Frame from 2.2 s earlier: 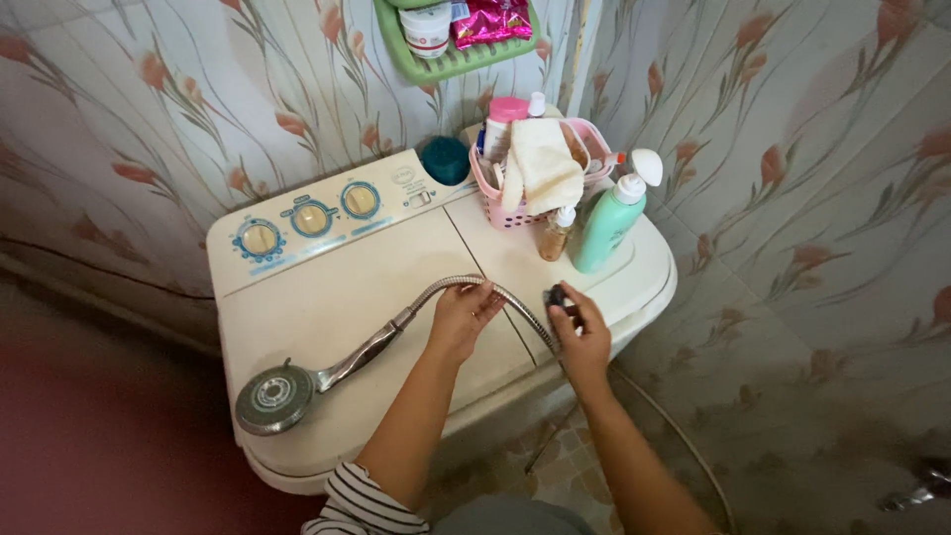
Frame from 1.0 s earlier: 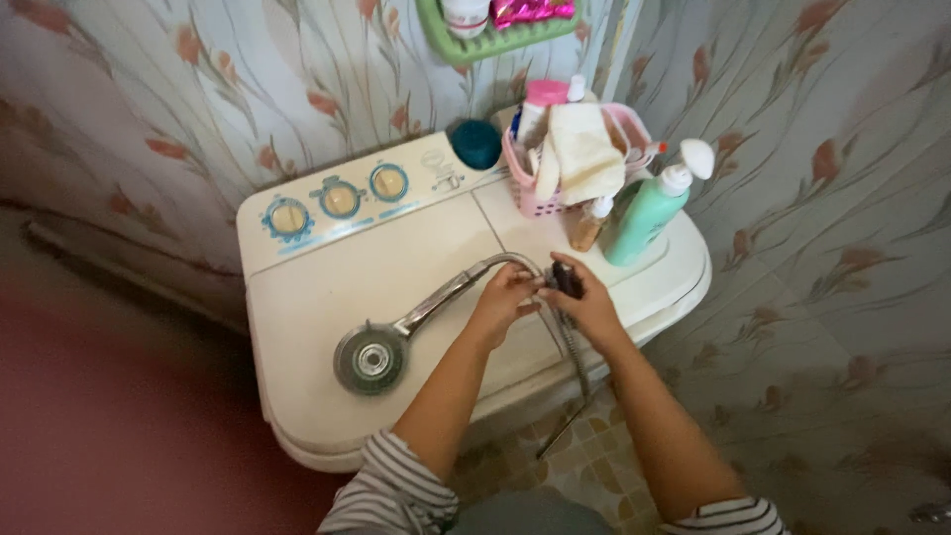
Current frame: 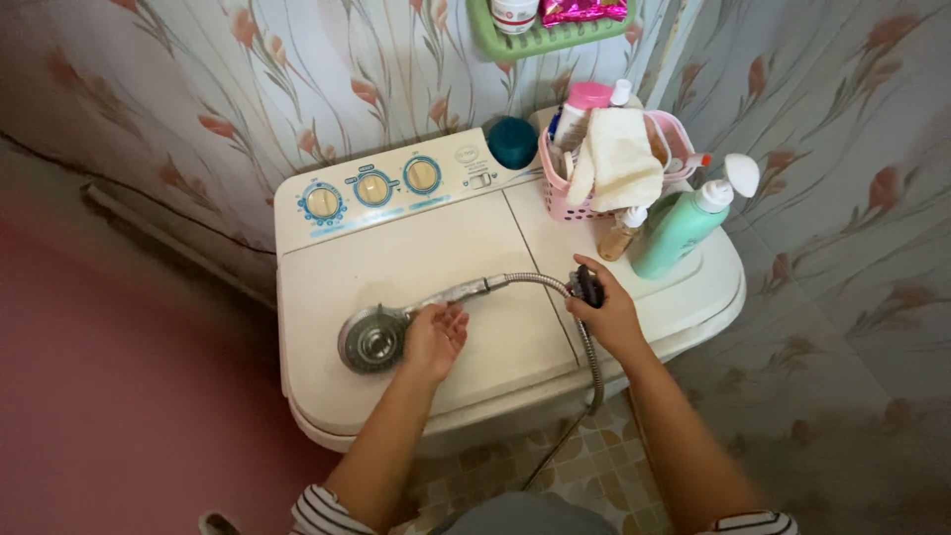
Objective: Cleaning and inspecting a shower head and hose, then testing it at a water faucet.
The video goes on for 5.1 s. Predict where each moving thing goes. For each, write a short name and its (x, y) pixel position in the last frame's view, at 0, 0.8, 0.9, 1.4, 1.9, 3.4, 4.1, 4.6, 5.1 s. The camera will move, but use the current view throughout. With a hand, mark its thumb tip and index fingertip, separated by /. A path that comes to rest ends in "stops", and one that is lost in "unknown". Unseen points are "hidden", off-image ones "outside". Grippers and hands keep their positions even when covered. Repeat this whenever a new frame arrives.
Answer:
chrome shower head with hose: (428, 305) (444, 263) (443, 263) (450, 263) (448, 267) (449, 267) (473, 242) stops
black scrub brush: (587, 287) (572, 319) (568, 323) (518, 276) hidden (572, 312) (558, 307) (557, 305) (552, 283)
left hand: (440, 304)/(452, 306) (500, 284)/(501, 279) (495, 281)/(498, 285) (503, 291)/(507, 290) (503, 292)/(505, 291) (512, 290)/(510, 290) (519, 276)/(520, 272) (497, 264)/(504, 271) (503, 267)/(502, 269)
right hand: (568, 304)/(577, 258) (557, 345)/(548, 300) (555, 348)/(543, 305) (506, 269)/(509, 252) (510, 274)/(516, 264) (566, 292)/(570, 284) (554, 307)/(558, 286) (539, 311)/(544, 282) (538, 287)/(548, 261)

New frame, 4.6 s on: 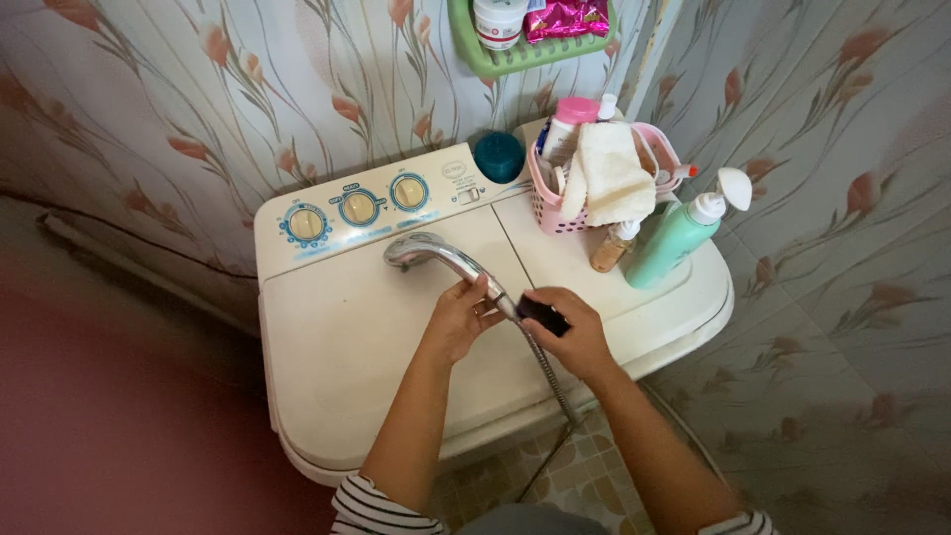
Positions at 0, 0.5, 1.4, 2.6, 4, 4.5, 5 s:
chrome shower head with hose: (452, 260) (455, 259) (481, 253) (574, 272) (591, 265) (560, 256) (547, 270)
black scrub brush: (542, 315) (536, 293) (585, 342) (653, 379) (695, 391) (668, 411) (648, 349)
left hand: (480, 276)/(487, 281) (487, 278)/(485, 280) (460, 263)/(494, 266) (596, 303)/(588, 280) (590, 252)/(609, 244) (531, 238)/(562, 244) (529, 243)/(551, 261)
right hand: (525, 323)/(528, 293) (522, 298)/(531, 271) (567, 344)/(575, 318) (636, 377)/(649, 355) (690, 395)/(700, 371) (669, 380)/(641, 366) (630, 345)/(653, 323)

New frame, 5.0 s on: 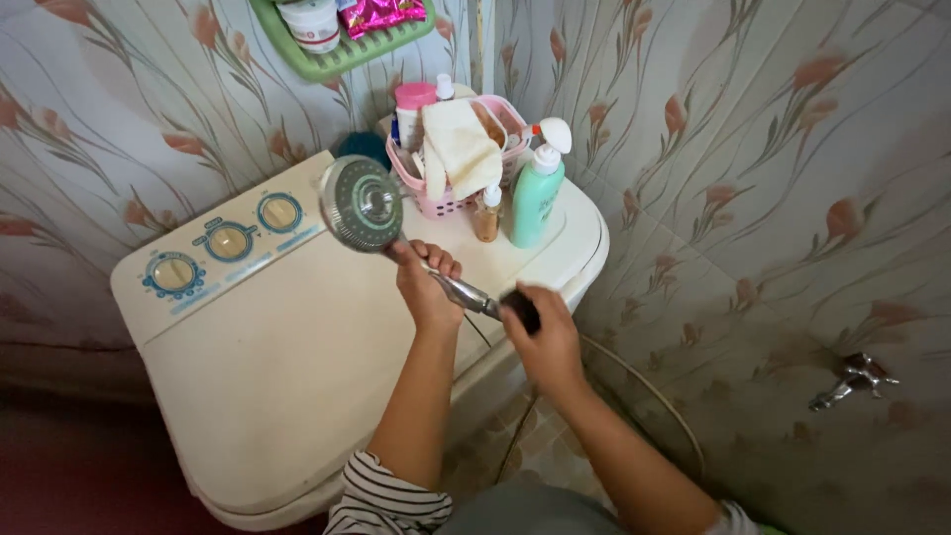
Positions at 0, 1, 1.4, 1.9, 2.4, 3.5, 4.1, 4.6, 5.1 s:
chrome shower head with hose: (419, 265) (375, 295) (376, 299) (387, 298) (388, 305) (393, 307) (401, 305) (392, 294) (412, 293)
black scrub brush: (522, 311) (593, 305) (518, 341) (464, 304) (462, 318) (467, 305) (462, 306) (502, 334) (470, 288)
left hand: (393, 243)/(422, 255) (359, 270)/(375, 289) (356, 273)/(376, 290) (370, 275)/(390, 292) (377, 282)/(392, 296) (392, 289)/(401, 299) (402, 286)/(410, 293) (376, 280)/(390, 284) (389, 285)/(402, 284)
right hand: (505, 312)/(521, 286) (607, 283)/(608, 265) (512, 353)/(533, 309) (452, 313)/(468, 267) (452, 328)/(462, 289) (458, 316)/(471, 274) (453, 315)/(467, 275) (489, 343)/(506, 306) (463, 306)/(476, 273)

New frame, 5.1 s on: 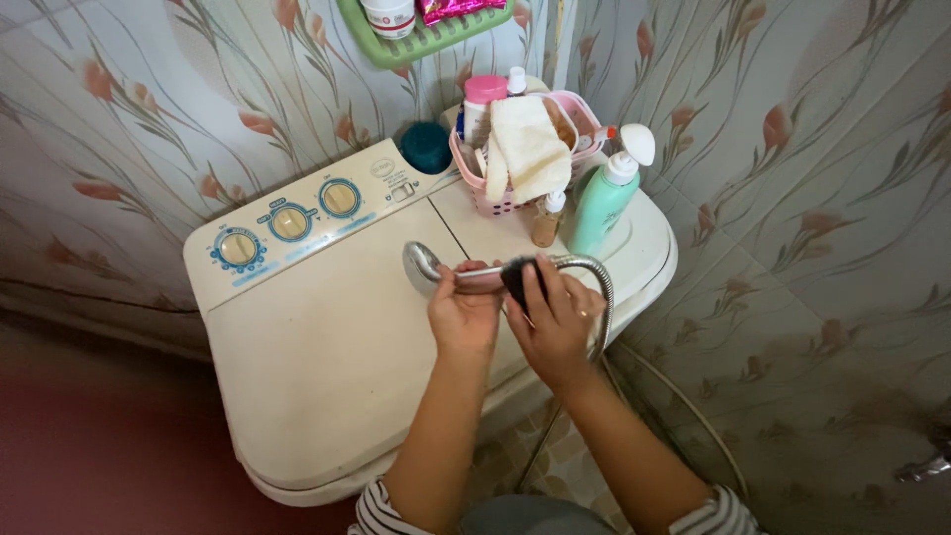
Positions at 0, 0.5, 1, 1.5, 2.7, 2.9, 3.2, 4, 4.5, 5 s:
chrome shower head with hose: (461, 279) (460, 289) (456, 288) (425, 280) (448, 279) (447, 271) (418, 278) (394, 295) (399, 277) (404, 269)
black scrub brush: (520, 281) (520, 267) (520, 263) (553, 334) (537, 318) (553, 311) (600, 288) (488, 269) (505, 280) (505, 280)
left hand: (439, 269)/(452, 270) (437, 279)/(451, 280) (439, 277)/(460, 278) (396, 272)/(412, 270) (427, 277)/(435, 272) (426, 269)/(435, 258) (388, 280)/(406, 269) (378, 292)/(396, 281) (392, 271)/(406, 263) (395, 246)/(414, 258)
right hand: (511, 298)/(528, 267) (506, 284)/(527, 247) (505, 278)/(524, 242) (539, 347)/(556, 311) (526, 329)/(547, 288) (540, 322)/(565, 281) (592, 304)/(622, 265) (490, 289)/(484, 251) (486, 294)/(488, 322) (466, 343)/(493, 349)

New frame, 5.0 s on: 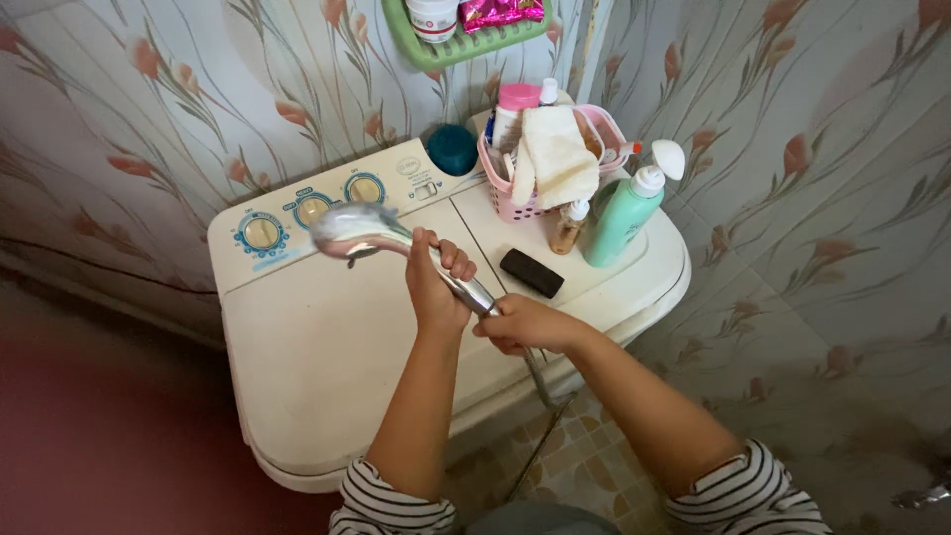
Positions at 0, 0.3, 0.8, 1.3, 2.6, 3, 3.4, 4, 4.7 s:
right hand: (476, 332)/(501, 340) (478, 316)/(495, 312) (495, 310)/(494, 311) (500, 306)/(488, 323) (500, 309)/(498, 315) (504, 301)/(489, 318) (487, 313)/(501, 286) (495, 314)/(512, 290) (504, 316)/(508, 298)

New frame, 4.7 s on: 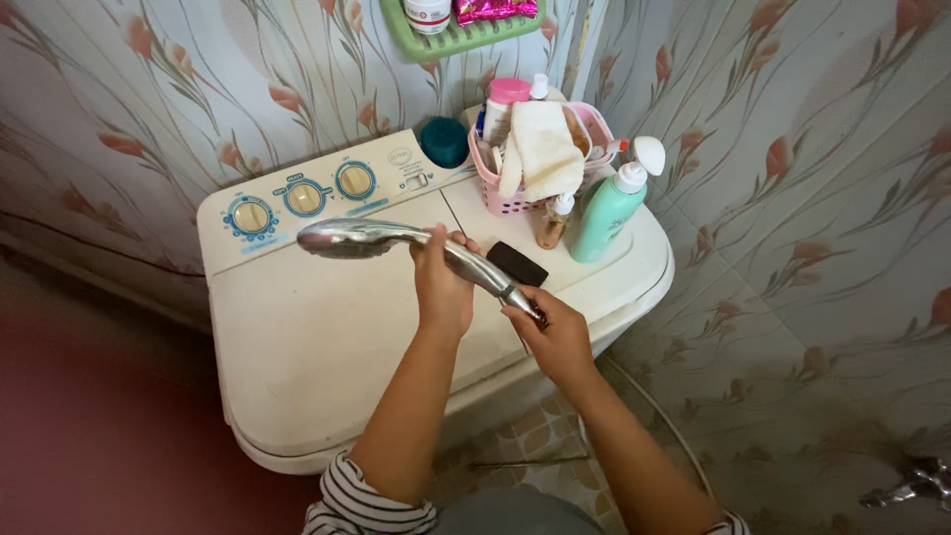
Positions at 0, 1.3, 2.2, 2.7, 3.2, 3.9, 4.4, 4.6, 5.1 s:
chrome shower head with hose: (425, 239) (419, 243) (415, 246) (410, 248) (406, 248) (409, 242) (400, 242) (407, 259) (407, 254)
left hand: (434, 228)/(438, 234) (450, 235)/(435, 232) (433, 237)/(421, 238) (423, 236)/(414, 239) (425, 237)/(413, 237) (434, 234)/(420, 232) (424, 234)/(406, 233) (428, 246)/(414, 247) (433, 245)/(420, 248)
right hand: (506, 312)/(510, 295) (525, 302)/(515, 310) (497, 301)/(515, 288) (489, 305)/(511, 293) (495, 295)/(496, 312) (483, 326)/(495, 294) (497, 319)/(504, 317) (481, 315)/(507, 286) (482, 314)/(493, 309)

